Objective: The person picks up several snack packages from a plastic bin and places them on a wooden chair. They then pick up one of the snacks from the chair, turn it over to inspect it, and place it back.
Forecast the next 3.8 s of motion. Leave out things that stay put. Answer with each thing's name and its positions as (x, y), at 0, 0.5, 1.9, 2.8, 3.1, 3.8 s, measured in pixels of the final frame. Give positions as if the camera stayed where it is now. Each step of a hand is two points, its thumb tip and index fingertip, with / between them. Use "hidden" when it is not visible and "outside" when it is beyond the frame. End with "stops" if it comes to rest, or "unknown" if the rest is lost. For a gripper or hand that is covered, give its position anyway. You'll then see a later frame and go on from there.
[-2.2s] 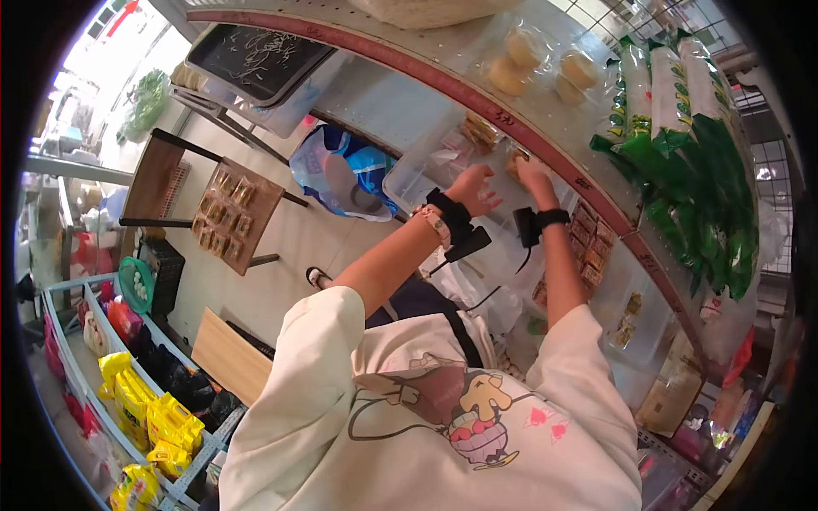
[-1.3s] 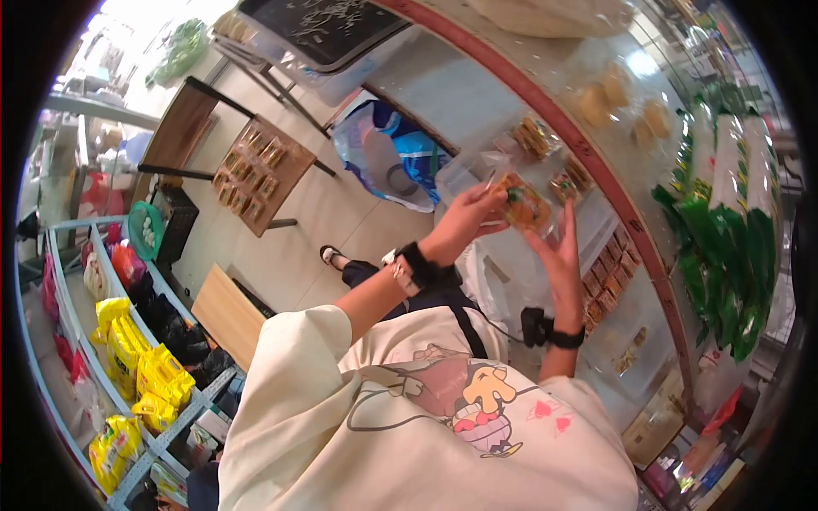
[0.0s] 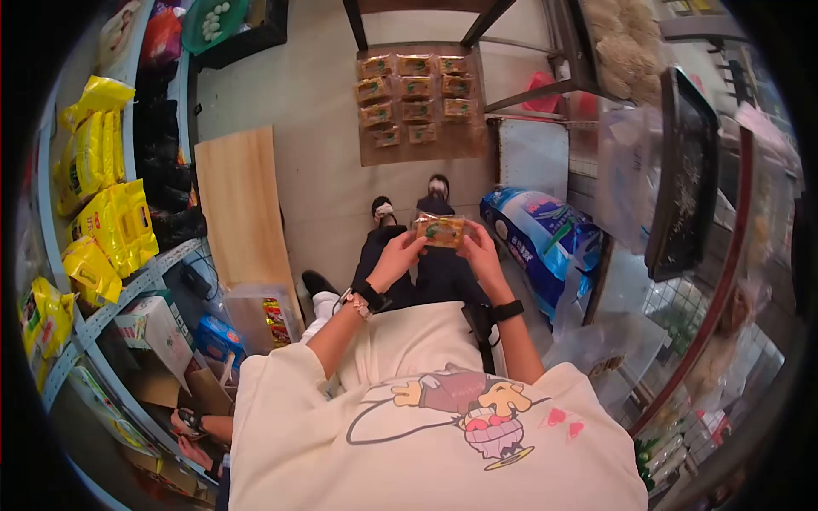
orange snack packet with green logo: (441, 231) (457, 171) (461, 138) stops
left hand: (423, 236)/(424, 235) (444, 179)/(444, 187) (550, 153)/(563, 174) (556, 138)/(585, 151) (540, 115)/(583, 135) (519, 217)/(550, 237)
right hand: (465, 235)/(463, 221) (473, 177)/(475, 173) (473, 155)/(478, 158) (459, 196)/(458, 195) (438, 184)/(437, 184) (448, 180)/(448, 179)

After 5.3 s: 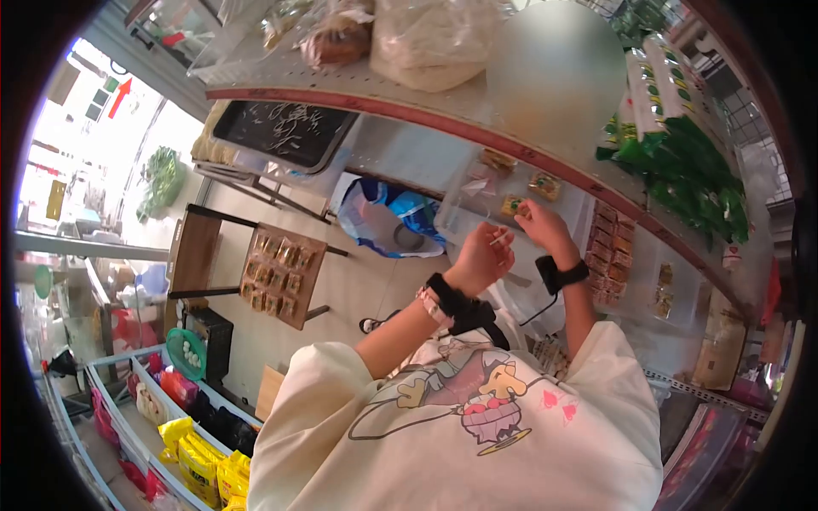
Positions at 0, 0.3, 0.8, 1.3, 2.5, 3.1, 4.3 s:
orange snack packet with green logo: (513, 206) (511, 203) (512, 202) (396, 290) (289, 332) (292, 295) (293, 283)
left hand: (497, 228)/(503, 231) (504, 207)/(506, 210) (482, 210)/(485, 213) (373, 286)/(387, 281) (281, 342)/(289, 338) (289, 302)/(293, 307) (280, 319)/(282, 317)
right hand: (519, 219)/(524, 208) (517, 209)/(522, 193) (516, 220)/(523, 191) (412, 309)/(398, 267) (287, 318)/(291, 320) (291, 281)/(294, 279) (289, 271)/(291, 272)

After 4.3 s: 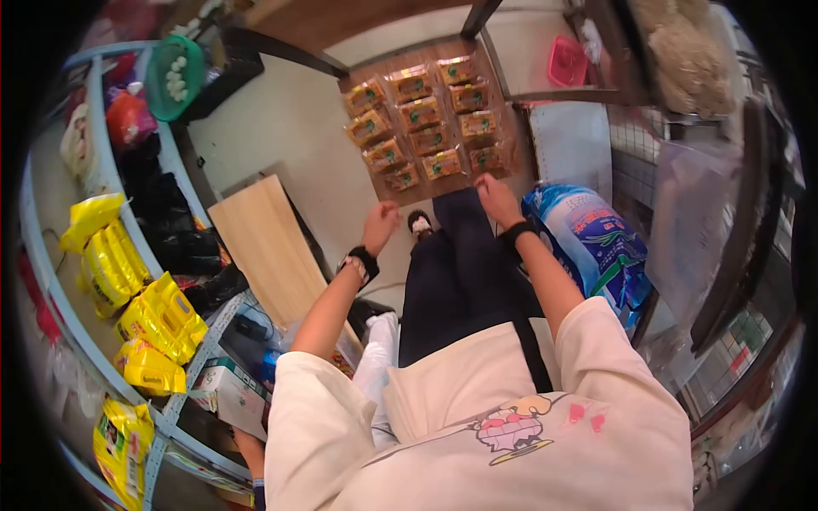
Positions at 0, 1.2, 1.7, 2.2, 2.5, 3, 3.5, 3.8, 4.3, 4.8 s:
orange snack packet with green logo: (646, 381) (646, 381) (646, 381) hidden hidden hidden hidden (643, 384) (636, 411) (604, 445)
left hand: (394, 210)/(397, 206) (653, 496)/(659, 492) (663, 489)/(664, 491) (640, 489)/(646, 481) (588, 490)/(607, 475) (603, 473)/(610, 460) (631, 441)/(630, 432) (629, 430)/(628, 423) (632, 429)/(633, 422) (606, 446)/(614, 429)
right hand: (483, 186)/(480, 184) (572, 510)/(583, 491) (616, 489)/(623, 478) (635, 508)/(643, 501) (637, 503)/(643, 498) (645, 467)/(645, 463) (646, 373)/(653, 369) (633, 386)/(646, 382) (620, 399)/(632, 391) (593, 450)/(612, 448)

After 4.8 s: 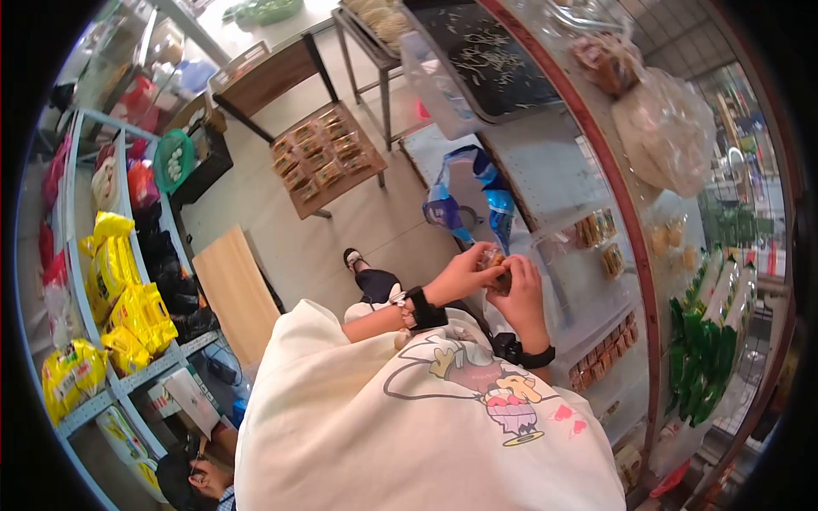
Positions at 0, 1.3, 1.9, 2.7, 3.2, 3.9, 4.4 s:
orange snack packet with green logo: (496, 270) (307, 220) (315, 179) (319, 162) stops
left hand: (500, 270)/(497, 250) (291, 224)/(294, 226) (300, 180)/(301, 184) (309, 161)/(305, 165) (303, 191)/(301, 189) (299, 251)/(303, 242) (290, 245)/(294, 245)
right hand: (492, 289)/(508, 266) (311, 207)/(320, 211) (320, 171)/(328, 173) (325, 157)/(331, 153) (340, 158)/(342, 159) (381, 207)/(382, 207) (398, 239)/(399, 236)

